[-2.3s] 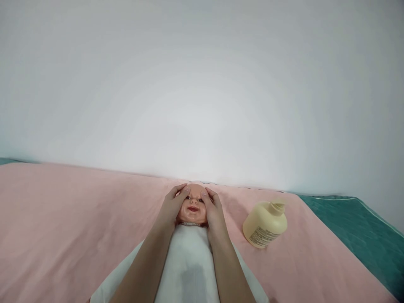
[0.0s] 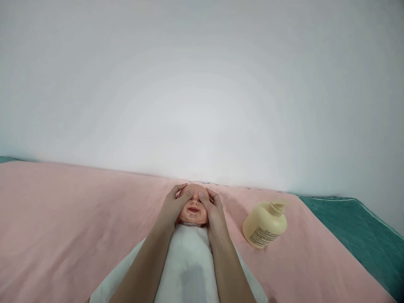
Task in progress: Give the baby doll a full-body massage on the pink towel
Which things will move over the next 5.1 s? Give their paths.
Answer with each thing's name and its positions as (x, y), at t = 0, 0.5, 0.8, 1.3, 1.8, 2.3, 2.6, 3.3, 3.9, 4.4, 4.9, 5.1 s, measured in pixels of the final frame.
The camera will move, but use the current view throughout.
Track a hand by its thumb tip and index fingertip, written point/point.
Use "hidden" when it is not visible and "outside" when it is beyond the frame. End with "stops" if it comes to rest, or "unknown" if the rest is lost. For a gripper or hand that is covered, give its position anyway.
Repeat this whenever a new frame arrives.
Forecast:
baby doll in white clothes: (190, 258) (190, 257) (190, 257) (190, 258) (190, 258) (190, 256) (190, 258) (191, 259) (192, 258) (192, 249) (190, 251) (190, 247)
left hand: (194, 188)/(188, 185) (187, 186)/(187, 184) (186, 186)/(186, 183) (193, 187)/(188, 185) (189, 186)/(188, 184) (185, 184)/(187, 183) (191, 185)/(188, 184) (188, 186)/(188, 183) (185, 186)/(187, 183) (189, 199)/(183, 190) (188, 209)/(180, 192) (186, 207)/(179, 191)
right hand: (200, 192)/(206, 188) (205, 192)/(205, 187) (206, 193)/(206, 187) (200, 191)/(205, 187) (204, 191)/(205, 188) (207, 193)/(206, 186) (202, 190)/(205, 187) (204, 191)/(205, 187) (207, 190)/(206, 185) (193, 212)/(209, 189) (198, 213)/(210, 195) (202, 209)/(211, 194)

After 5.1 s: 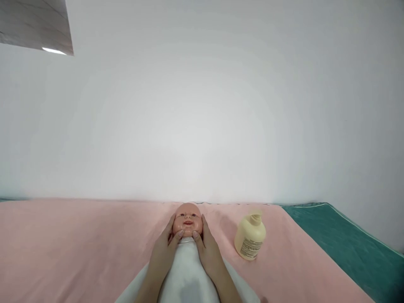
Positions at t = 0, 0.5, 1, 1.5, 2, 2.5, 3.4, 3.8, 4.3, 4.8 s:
left hand: (181, 228)/(174, 213) (180, 225)/(174, 212) (181, 228)/(173, 212) (175, 221)/(173, 212) (184, 228)/(172, 213) (176, 222)/(172, 212) (183, 228)/(173, 213) (180, 227)/(173, 212) (175, 220)/(173, 212) (187, 229)/(173, 212)
right hand: (195, 228)/(203, 213) (197, 224)/(202, 212) (193, 226)/(202, 213) (199, 221)/(203, 213) (191, 227)/(202, 213) (198, 222)/(202, 212) (192, 226)/(201, 213) (197, 222)/(202, 212) (199, 220)/(202, 212) (190, 228)/(203, 212)

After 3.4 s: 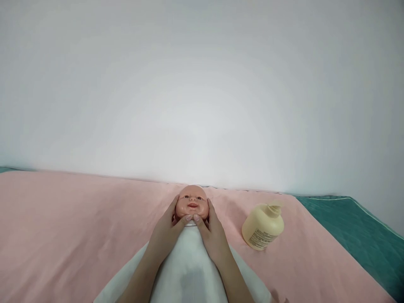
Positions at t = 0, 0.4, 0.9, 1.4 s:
left hand: (187, 212)/(177, 195) (184, 210)/(177, 194) (179, 204)/(177, 194) (191, 214)/(177, 194)
right hand: (197, 211)/(208, 197) (204, 207)/(209, 197) (206, 206)/(209, 197) (196, 213)/(210, 197)

